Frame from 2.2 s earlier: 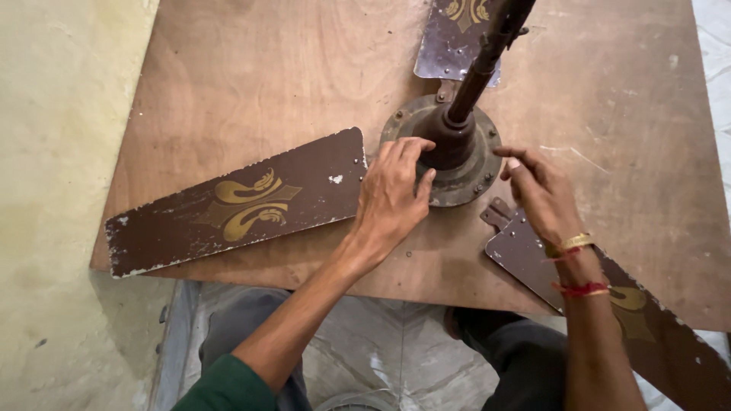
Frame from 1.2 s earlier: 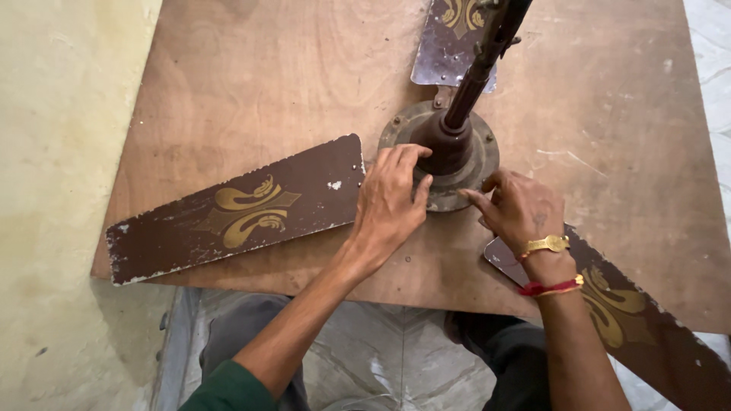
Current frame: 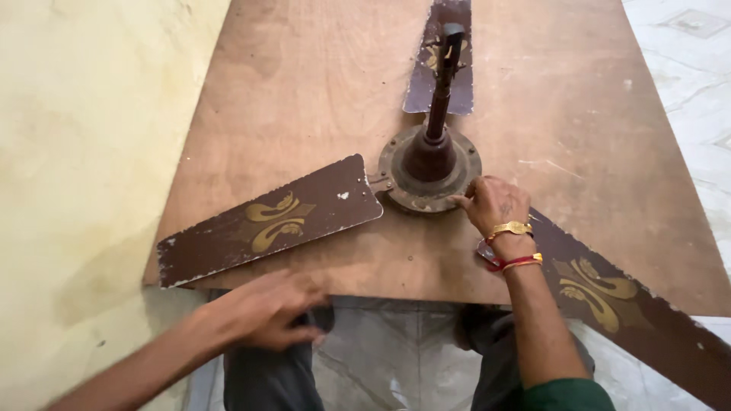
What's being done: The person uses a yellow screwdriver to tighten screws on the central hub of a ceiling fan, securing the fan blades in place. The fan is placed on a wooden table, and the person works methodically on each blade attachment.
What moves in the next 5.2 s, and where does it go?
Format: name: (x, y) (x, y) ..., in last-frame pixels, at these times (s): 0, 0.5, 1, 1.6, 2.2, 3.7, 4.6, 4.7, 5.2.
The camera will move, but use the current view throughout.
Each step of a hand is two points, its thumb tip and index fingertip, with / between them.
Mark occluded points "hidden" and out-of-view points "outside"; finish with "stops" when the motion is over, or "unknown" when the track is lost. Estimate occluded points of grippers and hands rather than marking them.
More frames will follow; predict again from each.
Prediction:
yellow screwdriver: hidden hidden hidden hidden (484, 173) (476, 168) (467, 173) stops
left hand: (320, 340)/(328, 302) (290, 360)/(305, 335) (370, 247)/(368, 195) (364, 221)/(365, 193) (363, 218)/(365, 190) stops
right hand: (456, 199)/(474, 198) (463, 196)/(475, 190) (469, 190)/(465, 188) (465, 185)/(481, 190) (494, 157)/(501, 149) (464, 158)/(491, 149) (470, 155)/(478, 132) (468, 157)/(470, 127) (468, 155)/(476, 134)

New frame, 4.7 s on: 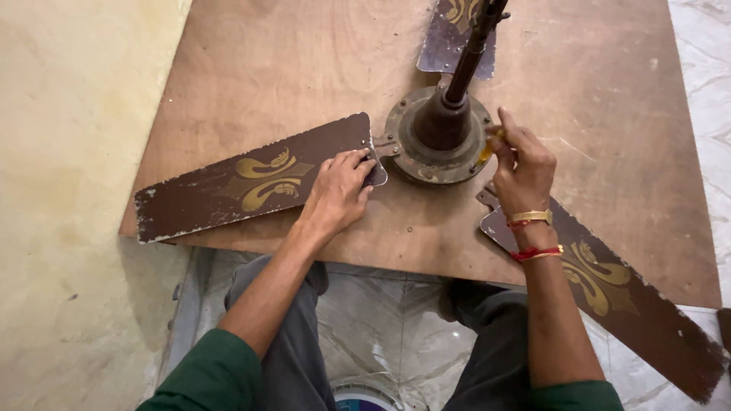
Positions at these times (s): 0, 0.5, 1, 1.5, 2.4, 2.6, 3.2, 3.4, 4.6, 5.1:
yellow screwdriver: (489, 148) (487, 150) (484, 153) (512, 135) (500, 136) stops
right hand: (490, 134)/(496, 101) (489, 132)/(501, 109) (484, 135)/(494, 127) (520, 118)/(528, 104) (509, 118)/(518, 91) (507, 123)/(523, 98) (510, 118)/(512, 94) (502, 121)/(516, 94) (512, 114)/(520, 87) (499, 117)/(515, 86)

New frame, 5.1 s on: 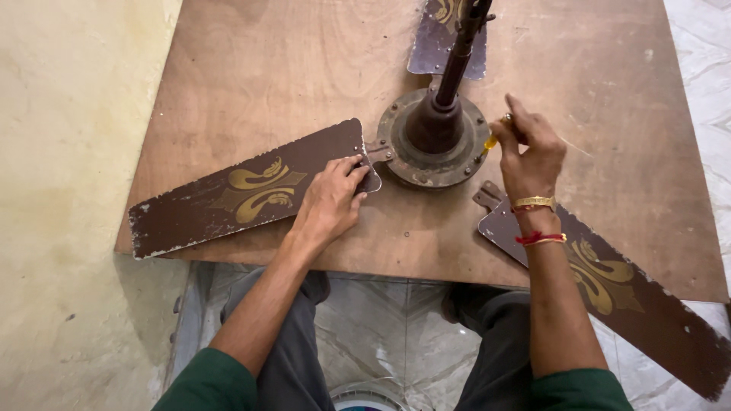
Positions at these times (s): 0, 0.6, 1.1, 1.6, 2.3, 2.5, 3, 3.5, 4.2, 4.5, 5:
brown ceiling fan: (434, 129) (434, 129) (434, 129) (434, 129) (434, 129) (434, 129) (434, 129) (434, 129) (432, 133) (434, 140) (452, 137)
yellow screwdriver: (492, 140) (494, 135) (495, 137) (492, 137) (491, 142) (492, 140) (492, 145) (540, 128) (475, 102) hidden hidden
left hand: (362, 197)/(365, 167) (362, 197)/(365, 167) (361, 197)/(364, 166) (362, 198)/(365, 166) (362, 198)/(365, 168) (361, 197)/(365, 167) (366, 197)/(364, 167) (358, 192)/(363, 166) (356, 192)/(365, 166) (350, 190)/(364, 169) (366, 179)/(373, 158)
right hand: (492, 120)/(506, 88) (489, 126)/(523, 83) (501, 113)/(508, 92) (498, 120)/(500, 96) (500, 123)/(513, 88) (502, 123)/(506, 105) (492, 124)/(506, 120) (538, 118)/(536, 111) (448, 88)/(456, 77) (445, 99)/(467, 92) (493, 92)/(506, 92)

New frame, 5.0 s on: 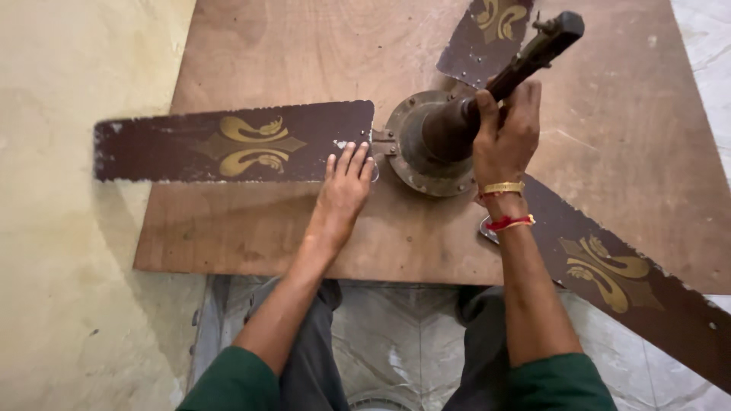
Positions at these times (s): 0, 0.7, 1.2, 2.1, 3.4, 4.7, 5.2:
brown ceiling fan: (443, 135) (436, 137) (450, 137) (440, 149) (422, 176) stops
yellow screwdriver: hidden hidden (536, 184) (534, 239) (493, 169) (488, 164) (482, 165)
left hand: (361, 181)/(368, 159) (444, 160)/(430, 102) (454, 142)/(443, 96) (466, 99)/(456, 86) (409, 217)/(393, 159) (414, 212)/(394, 145) (414, 216)/(390, 145)
right hand: (479, 88)/(493, 87) (453, 100)/(463, 79) (571, 126)/(552, 143) (530, 179)/(539, 192) (496, 149)/(507, 141) (474, 149)/(513, 148) (479, 144)/(498, 141)

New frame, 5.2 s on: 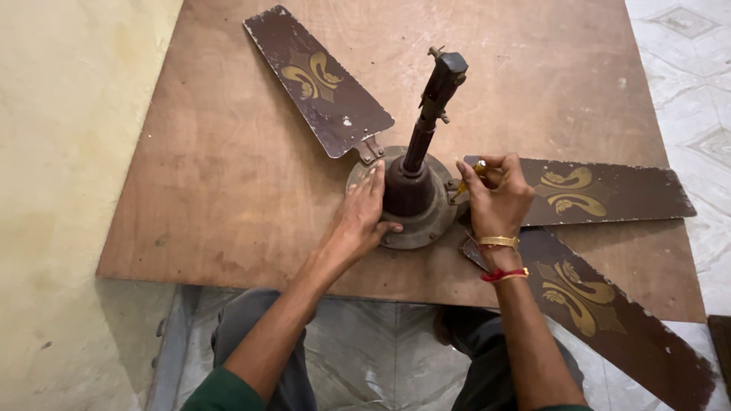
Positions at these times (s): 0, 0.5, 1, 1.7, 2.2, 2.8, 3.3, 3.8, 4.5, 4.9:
yellow screwdriver: (466, 183) (466, 179) (462, 179) (464, 179) (467, 163) (463, 166) stops
right hand: (463, 163)/(482, 161) (475, 171)/(466, 140) (460, 166)/(465, 144) (464, 167)/(468, 147) (473, 150)/(485, 141) (463, 151)/(481, 144) (470, 153)/(466, 125) (463, 153)/(467, 127) (468, 149)/(468, 126) (466, 148)/(471, 124)

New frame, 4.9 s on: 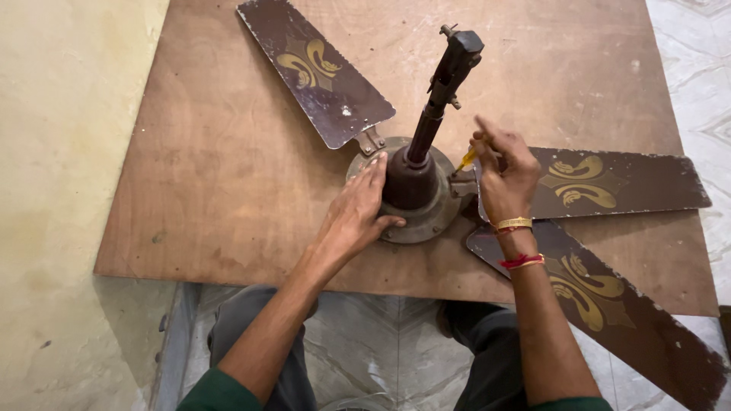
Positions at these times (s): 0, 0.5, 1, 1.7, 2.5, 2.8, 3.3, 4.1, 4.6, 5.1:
yellow screwdriver: (469, 156) (469, 155) (471, 156) (481, 179) (467, 184) (473, 183) (474, 184) (459, 188) (459, 185) (495, 206)
right hand: (475, 140)/(481, 115) (475, 142)/(476, 117) (474, 142)/(481, 118) (455, 185)/(478, 184) (454, 190)/(464, 182) (458, 187)/(469, 181) (456, 188)/(465, 181) (461, 193)/(457, 177) (460, 192)/(458, 178) (479, 218)/(485, 208)

